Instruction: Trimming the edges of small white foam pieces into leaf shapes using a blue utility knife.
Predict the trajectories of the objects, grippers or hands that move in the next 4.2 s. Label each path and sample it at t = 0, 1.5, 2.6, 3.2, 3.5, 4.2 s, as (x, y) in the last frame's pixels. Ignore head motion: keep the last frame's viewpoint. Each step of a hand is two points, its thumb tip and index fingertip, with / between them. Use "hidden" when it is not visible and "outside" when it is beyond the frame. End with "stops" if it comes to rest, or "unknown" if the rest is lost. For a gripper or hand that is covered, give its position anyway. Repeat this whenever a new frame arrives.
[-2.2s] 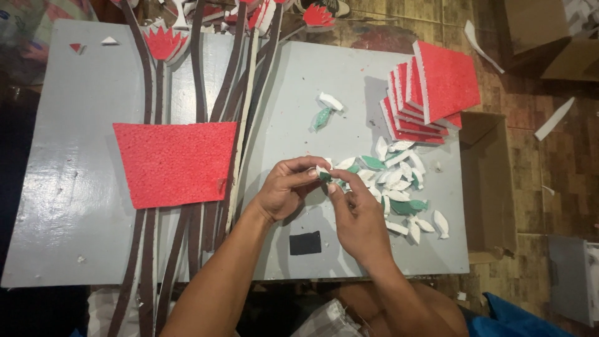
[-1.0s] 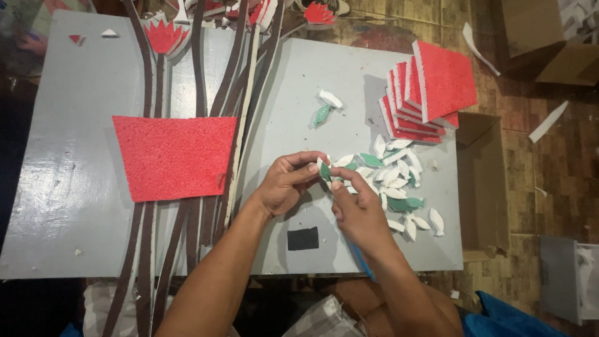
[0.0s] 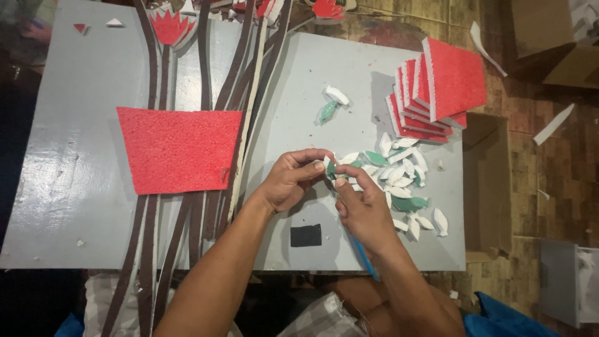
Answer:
wooden-handled craft tool: hidden (339, 194) (355, 229) (354, 229) (354, 230) (356, 234)
right hand: (340, 180)/(331, 172) (339, 179)/(332, 172) (349, 171)/(335, 174) (348, 172)/(337, 173) (346, 172)/(335, 173) (344, 178)/(334, 172)

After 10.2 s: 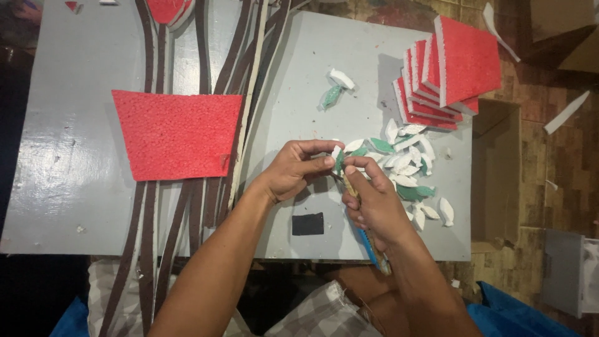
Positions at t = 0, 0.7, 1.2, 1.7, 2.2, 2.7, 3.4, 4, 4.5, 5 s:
green and white foam leaf: (338, 160) (337, 159) (335, 152) (334, 153) (335, 154) (335, 157) (325, 147) (322, 146) (328, 155) (331, 156)
wooden-handled craft tool: (366, 225) (365, 225) (362, 211) (359, 198) (356, 185) (360, 188) (366, 192) (370, 194) (363, 185) (362, 184)
left hand: (333, 163)/(338, 144) (332, 162)/(336, 143) (331, 155)/(334, 138) (331, 156)/(334, 140) (331, 158)/(334, 140) (331, 158)/(336, 141) (318, 146)/(326, 128) (315, 145)/(326, 129) (324, 153)/(335, 138) (327, 154)/(337, 138)
right hand: (351, 168)/(342, 163) (349, 172)/(341, 163) (352, 170)/(343, 158) (346, 169)/(343, 157) (344, 170)/(343, 161) (349, 166)/(340, 162) (342, 200)/(357, 190) (350, 205)/(350, 196) (335, 186)/(330, 178) (331, 186)/(328, 178)

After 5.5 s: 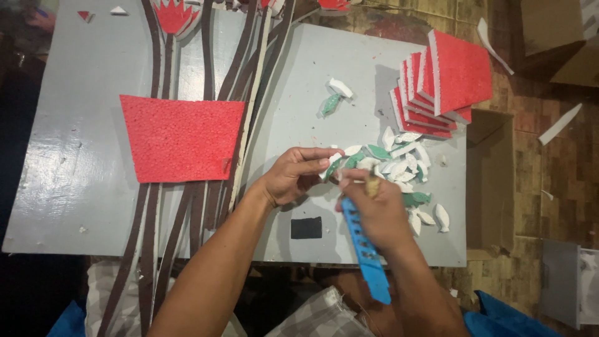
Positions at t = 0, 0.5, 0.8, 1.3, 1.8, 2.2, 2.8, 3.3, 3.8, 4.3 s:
green and white foam leaf: (331, 167) (330, 166) (329, 171) (326, 156) (327, 157) (331, 159) stops
wooden-handled craft tool: (373, 185) (362, 188) (374, 185) (347, 195) (340, 202) (378, 187) (366, 187) (355, 188) stops
blue utility knife: (364, 247) (362, 250) (372, 247) (377, 264) (368, 242) (359, 221) (359, 221) hidden hidden hidden
left hand: (327, 163)/(337, 149) (325, 162)/(336, 150) (326, 167)/(339, 154) (319, 152)/(331, 133) (312, 137)/(329, 136) (325, 159)/(331, 140) (329, 159)/(334, 143) (328, 161)/(335, 146) stops
right hand: (343, 187)/(339, 177) (333, 194)/(329, 184) (345, 189)/(340, 179) (338, 203)/(334, 192) (338, 207)/(334, 208) (383, 178)/(357, 166) (360, 175)/(360, 161) (342, 174)/(341, 167) stops

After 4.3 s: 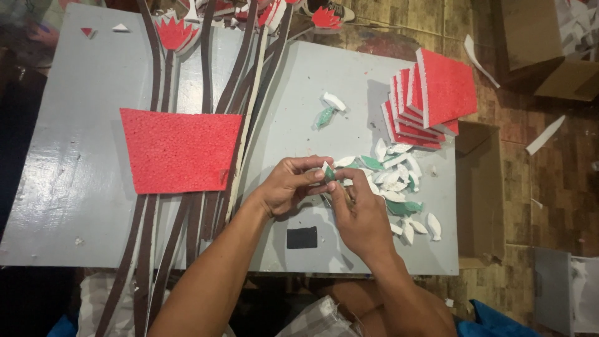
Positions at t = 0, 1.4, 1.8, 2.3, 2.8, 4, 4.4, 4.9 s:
wooden-handled craft tool: (347, 198) (359, 233) stops
right hand: (333, 184)/(336, 180) (346, 184)/(335, 181) (347, 183)/(334, 183) (346, 183)/(334, 183) (343, 185)/(334, 182) (343, 183)/(334, 183) (340, 186)/(333, 184) (349, 180)/(338, 177)

